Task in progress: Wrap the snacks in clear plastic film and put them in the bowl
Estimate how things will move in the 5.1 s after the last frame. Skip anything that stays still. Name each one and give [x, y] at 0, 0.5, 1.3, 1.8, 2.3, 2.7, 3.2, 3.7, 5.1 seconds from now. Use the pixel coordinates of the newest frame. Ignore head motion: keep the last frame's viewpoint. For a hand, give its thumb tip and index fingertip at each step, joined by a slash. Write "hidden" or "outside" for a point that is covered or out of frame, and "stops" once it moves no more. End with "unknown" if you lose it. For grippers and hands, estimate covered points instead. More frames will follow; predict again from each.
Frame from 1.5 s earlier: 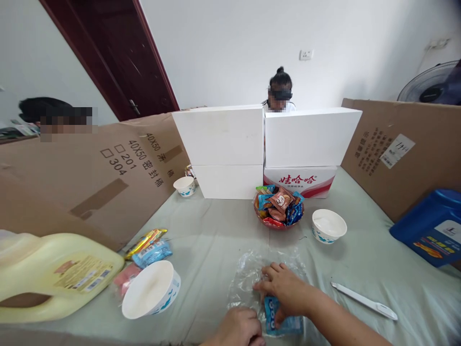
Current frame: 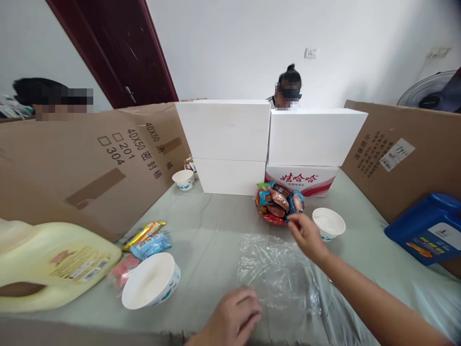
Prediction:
clear plastic film: [278, 277] [272, 291] [267, 275] [276, 282] [273, 280] [271, 278] [274, 275] [269, 278] [269, 276]
left hand: [256, 315]/[262, 317] [248, 280]/[253, 273] [237, 266]/[238, 267] [274, 305]/[279, 273] [248, 263]/[252, 254] [243, 254]/[246, 256] [280, 292]/[281, 265] [253, 294]/[255, 262] [231, 264]/[232, 255]
right hand: [291, 222]/[287, 219] outside/[292, 342] [295, 265]/[291, 263] [297, 264]/[295, 258] [303, 260]/[298, 254] [302, 261]/[297, 253] [304, 260]/[299, 258] [282, 285]/[283, 258] [303, 273]/[302, 275]

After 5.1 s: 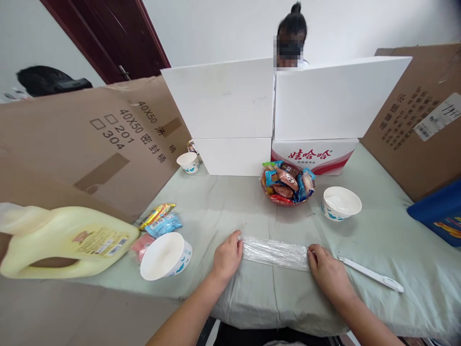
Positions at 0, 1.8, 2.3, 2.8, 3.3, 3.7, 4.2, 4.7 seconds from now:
clear plastic film: [275, 253] [292, 284] [284, 262] [284, 264] [283, 263] [285, 270] [285, 265] [284, 268]
left hand: [238, 241]/[239, 233] outside/[302, 302] [283, 287]/[273, 247] [280, 292]/[287, 278] [278, 293]/[284, 281] [279, 252]/[278, 254] [276, 255]/[284, 251] [279, 262]/[286, 258]
right hand: [310, 251]/[309, 252] [318, 321]/[301, 316] [282, 241]/[278, 236] [282, 236]/[277, 232] [278, 236]/[275, 237] [278, 238]/[278, 238] [283, 305]/[275, 287] [288, 297]/[279, 294]

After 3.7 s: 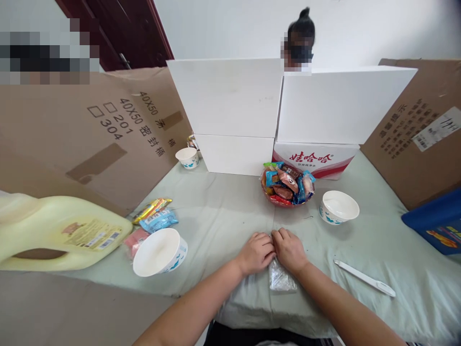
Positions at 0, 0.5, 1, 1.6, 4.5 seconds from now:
clear plastic film: [281, 271] [281, 265] [279, 269] [273, 251] [341, 208]
bunch of yellow snack sticks: [152, 210] [152, 210] [152, 210] [152, 210] [204, 170]
left hand: [275, 253]/[275, 255] [273, 256]/[281, 252] [276, 263]/[283, 259] [265, 250]/[274, 228] [203, 180]/[202, 173]
right hand: [275, 238]/[275, 239] [278, 306]/[271, 288] [283, 298]/[275, 295] [277, 243]/[274, 242] [328, 273]/[324, 260]

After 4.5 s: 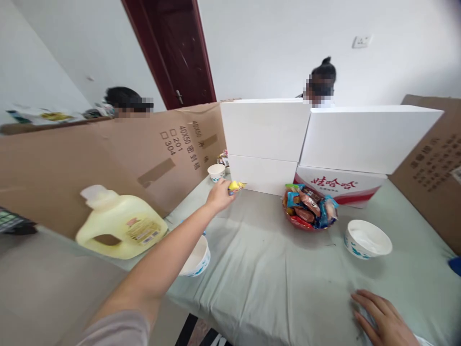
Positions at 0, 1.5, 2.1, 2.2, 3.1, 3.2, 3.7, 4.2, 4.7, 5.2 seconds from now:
bunch of yellow snack sticks: [236, 185] [301, 286] [297, 285] [297, 285] [302, 288] [300, 284] [266, 234] [322, 196] [316, 198] [316, 198]
clear plastic film: [237, 186] [304, 289] [298, 287] [305, 292] [293, 306] [292, 304] [275, 280] [280, 269] [285, 289] [294, 305]
left hand: [233, 194]/[233, 188] [288, 267]/[289, 270] [256, 275]/[265, 279] [264, 294]/[274, 303] [299, 318]/[306, 276] [292, 310]/[300, 273] [255, 242]/[267, 226] [312, 192]/[323, 191] [303, 297]/[304, 283] [296, 301]/[301, 270]
right hand: [356, 315]/[351, 298] [311, 304]/[313, 275] [359, 321]/[349, 312] [358, 323]/[347, 304] [315, 281]/[304, 264] [315, 283]/[305, 264] [316, 286]/[302, 268] [314, 283]/[302, 269] [309, 282]/[303, 262] [297, 281]/[298, 253]

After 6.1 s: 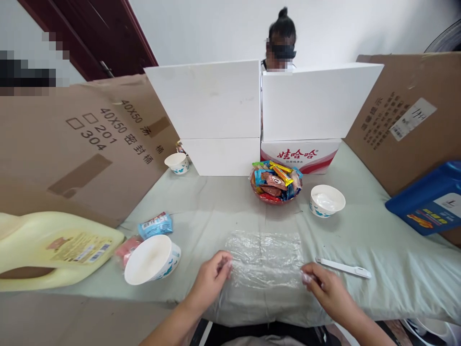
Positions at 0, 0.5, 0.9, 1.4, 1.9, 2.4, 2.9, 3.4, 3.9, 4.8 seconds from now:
clear plastic film: [265, 260] [266, 258] [272, 256] [267, 258] [267, 258] [269, 262] [276, 258] [258, 257] [264, 257] [265, 244]
left hand: [230, 261]/[232, 263] [239, 247]/[239, 249] [238, 247]/[238, 248] [233, 243]/[235, 244] [232, 235]/[230, 242] [258, 261]/[262, 257] [260, 268]/[264, 243] [232, 250]/[232, 230] [224, 275]/[232, 278] [249, 246]/[254, 240]
right hand: [307, 276]/[300, 277] [287, 246]/[289, 243] [322, 231]/[324, 231] [299, 235]/[297, 236] [301, 242]/[298, 241] [298, 241]/[298, 244] [315, 235]/[315, 233] [278, 286]/[271, 254] [301, 287]/[295, 284] [293, 240]/[292, 236]

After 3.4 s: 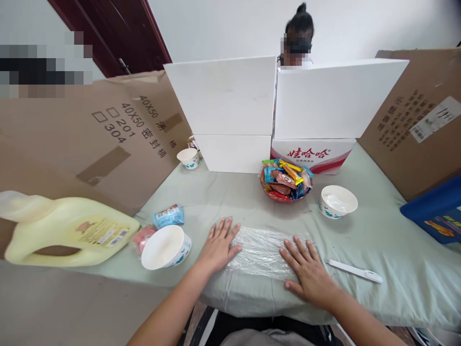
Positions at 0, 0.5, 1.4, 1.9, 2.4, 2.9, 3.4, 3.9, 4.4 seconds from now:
clear plastic film: [265, 253] [271, 253] [272, 241] [273, 242] [285, 273] [280, 240] [279, 243] [278, 244] [275, 246]
left hand: [240, 245]/[241, 225] [232, 267]/[240, 271] [257, 242]/[262, 236] [255, 237]/[254, 228] [288, 281]/[293, 255] [281, 270]/[284, 254] [278, 267]/[282, 267] [272, 270]/[277, 263] [272, 241]/[274, 243]
right hand: [285, 283]/[279, 251] [308, 286]/[302, 282] [301, 239]/[300, 236] [298, 241]/[297, 232] [296, 303]/[288, 286] [287, 230]/[282, 220] [283, 235]/[275, 229] [278, 238]/[268, 227] [271, 264]/[271, 230]

